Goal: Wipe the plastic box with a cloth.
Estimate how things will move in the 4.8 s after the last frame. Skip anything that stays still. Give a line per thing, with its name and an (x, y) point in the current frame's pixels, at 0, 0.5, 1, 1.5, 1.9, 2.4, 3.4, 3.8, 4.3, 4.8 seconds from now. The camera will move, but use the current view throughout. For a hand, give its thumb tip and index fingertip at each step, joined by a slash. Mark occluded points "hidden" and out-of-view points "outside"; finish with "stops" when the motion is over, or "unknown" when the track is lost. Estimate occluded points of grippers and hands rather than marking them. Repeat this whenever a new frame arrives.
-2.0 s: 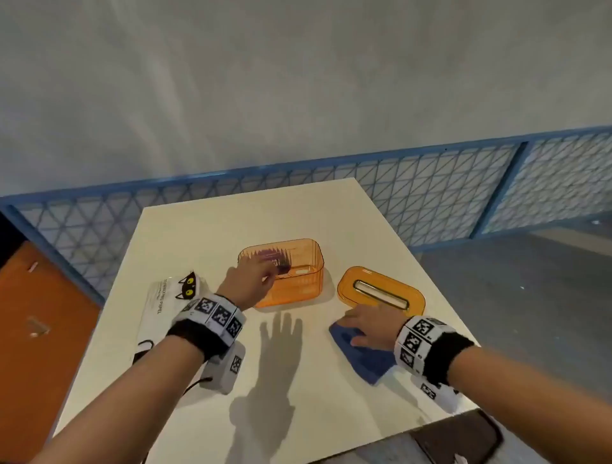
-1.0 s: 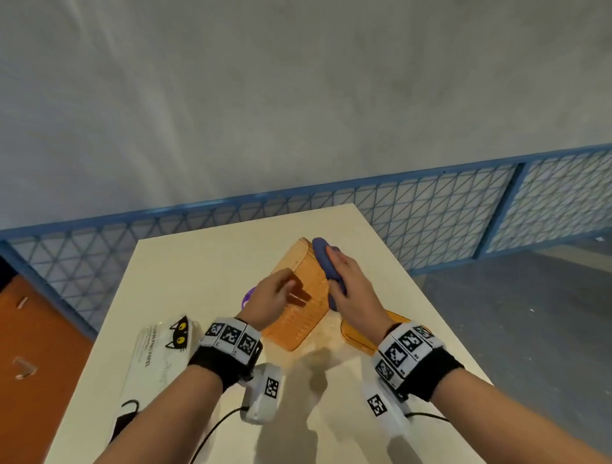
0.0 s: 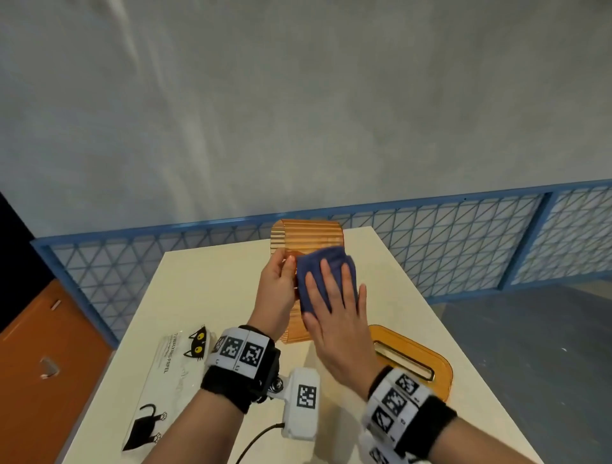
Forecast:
orange ribbed plastic box: (306, 273) (311, 260) (320, 298) (293, 308) (272, 298) (291, 303) (309, 325) (289, 335) (267, 328) (260, 314)
blue cloth: (326, 277) (330, 292) (335, 254) (307, 272) (301, 270) (298, 270) (329, 272) (280, 293) (272, 284) (283, 285)
left hand: (291, 254)/(305, 259) (292, 247)/(307, 234) (323, 268)/(330, 234) (297, 254)/(306, 240) (298, 273)/(310, 247) (299, 273)/(312, 259) (309, 323)/(324, 306) (274, 320)/(283, 294) (262, 325)/(268, 302) (263, 336)/(275, 315)
right hand: (309, 307)/(312, 271) (312, 320)/(312, 283) (325, 223)/(316, 209) (296, 253)/(288, 230) (290, 249)/(280, 223) (288, 256)/(277, 236) (312, 254)/(300, 252) (261, 315)/(256, 286) (260, 301)/(250, 266) (274, 261)/(266, 236)

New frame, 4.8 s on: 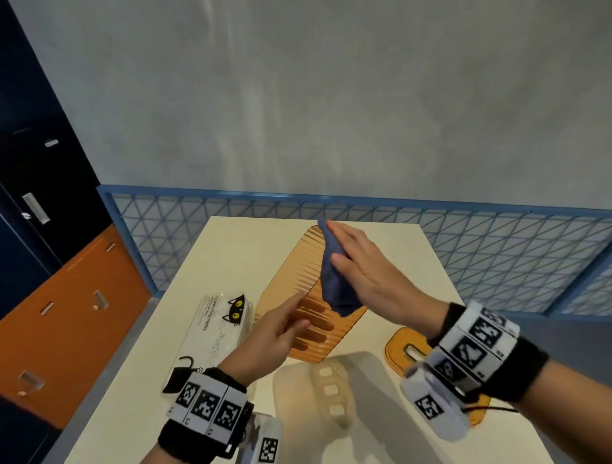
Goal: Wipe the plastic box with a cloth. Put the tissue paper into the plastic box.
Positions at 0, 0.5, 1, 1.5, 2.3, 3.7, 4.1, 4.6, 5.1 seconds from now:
orange ribbed plastic box: (308, 297) (333, 282) (356, 283) (350, 290) (341, 332) (332, 337) stops
blue cloth: (337, 273) (398, 251) (421, 259) (419, 336) (399, 406) (362, 400) stops
cat-print plastic tissue pack: (210, 342) (210, 342) (210, 342) (210, 342) (210, 342) (178, 363) (186, 369) (197, 370) (183, 368)
left hand: (306, 319)/(321, 301) (313, 318)/(338, 298) (345, 284)/(360, 276) (340, 310)/(360, 306) (331, 356)/(345, 352) (132, 382)/(147, 380) (148, 406)/(157, 404) (175, 351)/(182, 325) (243, 349)/(220, 338)
right hand: (333, 246)/(326, 219) (377, 208)/(353, 227) (371, 268)/(376, 234) (402, 322)/(398, 296) (391, 419)/(389, 386) (258, 351)/(260, 362) (258, 356)/(262, 370) (261, 357)/(263, 370) (264, 359)/(265, 371)

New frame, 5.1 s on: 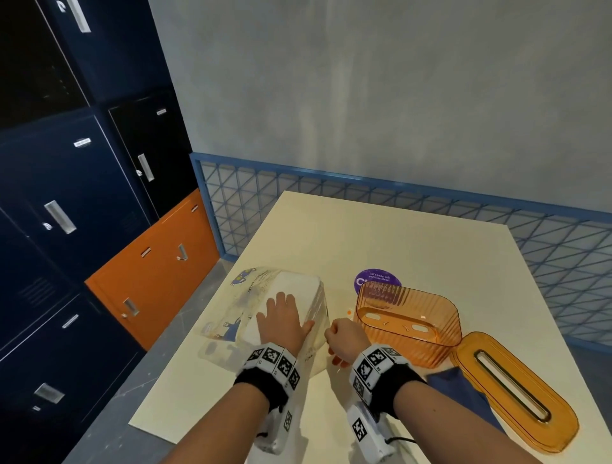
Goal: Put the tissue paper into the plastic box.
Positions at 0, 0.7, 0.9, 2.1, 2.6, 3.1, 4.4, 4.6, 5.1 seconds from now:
bunch of white tissues: hidden (293, 283) (309, 271) (290, 294) (292, 289) (397, 290) (396, 334) stops
left hand: (311, 316)/(290, 302) (282, 299)/(286, 299) (286, 282)/(291, 281) (260, 309)/(256, 291) (266, 297)/(260, 286) (362, 276)/(356, 275) (372, 322)/(368, 320) (377, 308)/(379, 308) (318, 305)/(302, 294)
right hand: (329, 329)/(330, 340) (327, 317)/(332, 338) (340, 255)/(321, 288) (321, 305)/(316, 283) (321, 299)/(323, 281) (430, 293)/(436, 298) (419, 338)/(418, 336) (431, 315)/(422, 311) (451, 326)/(439, 320)

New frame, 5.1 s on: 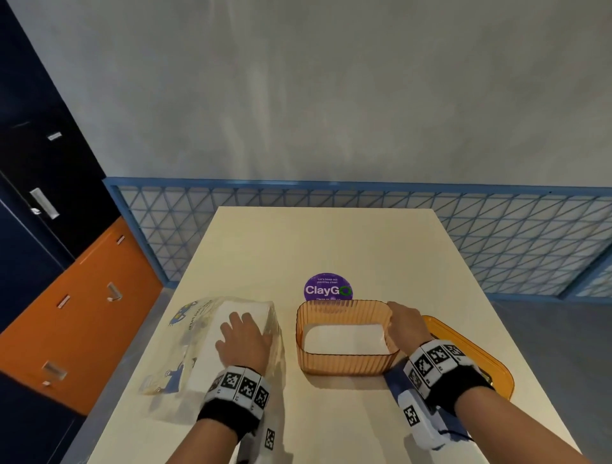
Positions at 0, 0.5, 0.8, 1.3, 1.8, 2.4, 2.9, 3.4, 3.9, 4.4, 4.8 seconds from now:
bunch of white tissues: hidden hidden (238, 318) (255, 312) (227, 310) (218, 324) (302, 298) (352, 326) (349, 331) (334, 337) (334, 337)
left hand: (267, 328)/(248, 319) (253, 324)/(246, 319) (239, 324)/(240, 318) (254, 329)/(262, 316) (211, 304)/(211, 296) (205, 342)/(198, 317) (270, 296)/(270, 297) (311, 312)/(313, 313) (323, 330)/(319, 329) (296, 293)/(298, 284) (264, 329)/(244, 316)
right hand: (397, 319)/(387, 314) (397, 323)/(387, 310) (394, 319)/(388, 311) (269, 275)/(260, 300) (264, 279)/(257, 276) (269, 310)/(265, 291) (337, 284)/(334, 284) (374, 323)/(377, 317) (368, 334)/(368, 332) (388, 293)/(381, 284) (393, 316)/(389, 310)

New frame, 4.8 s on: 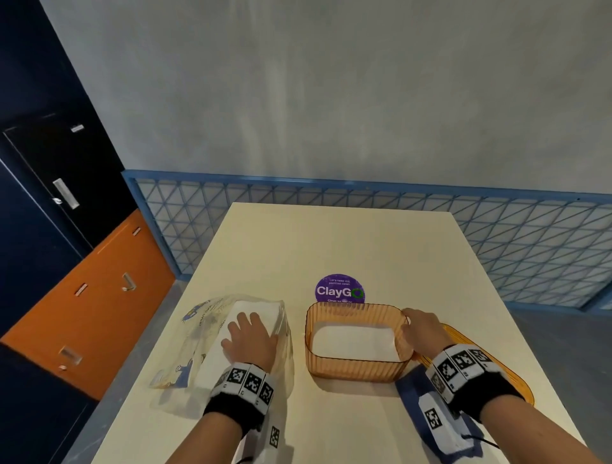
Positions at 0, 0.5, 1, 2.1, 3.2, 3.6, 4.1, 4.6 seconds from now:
bunch of white tissues: hidden (247, 329) (266, 284) (226, 304) (216, 338) (245, 309) (369, 335) (368, 333)
left hand: (274, 328)/(254, 314) (260, 333)/(261, 323) (250, 284)/(255, 290) (226, 299)/(227, 289) (210, 335)/(201, 311) (237, 295)/(224, 273) (321, 313)/(329, 292) (339, 346)/(335, 328)
right hand: (407, 322)/(403, 316) (407, 321)/(402, 309) (343, 280)/(341, 296) (293, 291)/(292, 270) (285, 322)/(281, 304) (316, 284)/(315, 275) (389, 323)/(391, 318) (381, 323)/(372, 306)

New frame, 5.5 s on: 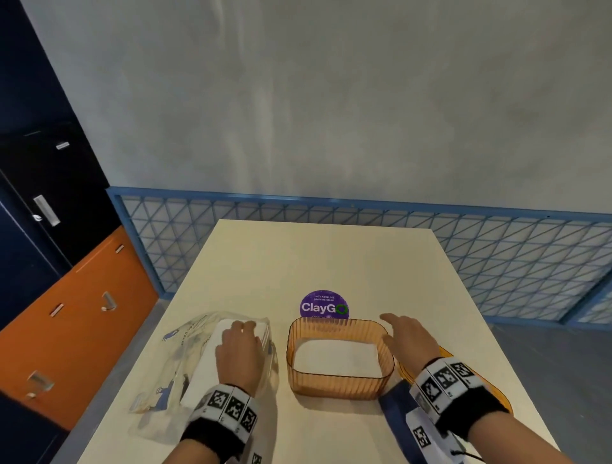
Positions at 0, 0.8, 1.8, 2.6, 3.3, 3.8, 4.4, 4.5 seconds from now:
bunch of white tissues: hidden (229, 346) (283, 316) (212, 331) (324, 333) (337, 353) stops
left hand: (259, 335)/(254, 319) (249, 348)/(241, 345) (266, 355)/(283, 333) (172, 355)/(174, 340) (279, 318)/(280, 324) (303, 365)/(304, 342) (321, 356)/(313, 354) (320, 358)/(311, 355)
right hand: (388, 329)/(380, 310) (393, 341)/(385, 320) (272, 289)/(276, 311) (247, 319)/(239, 308) (350, 323)/(351, 324) (368, 339)/(367, 330) (357, 354)/(355, 350) (359, 352)/(357, 349)

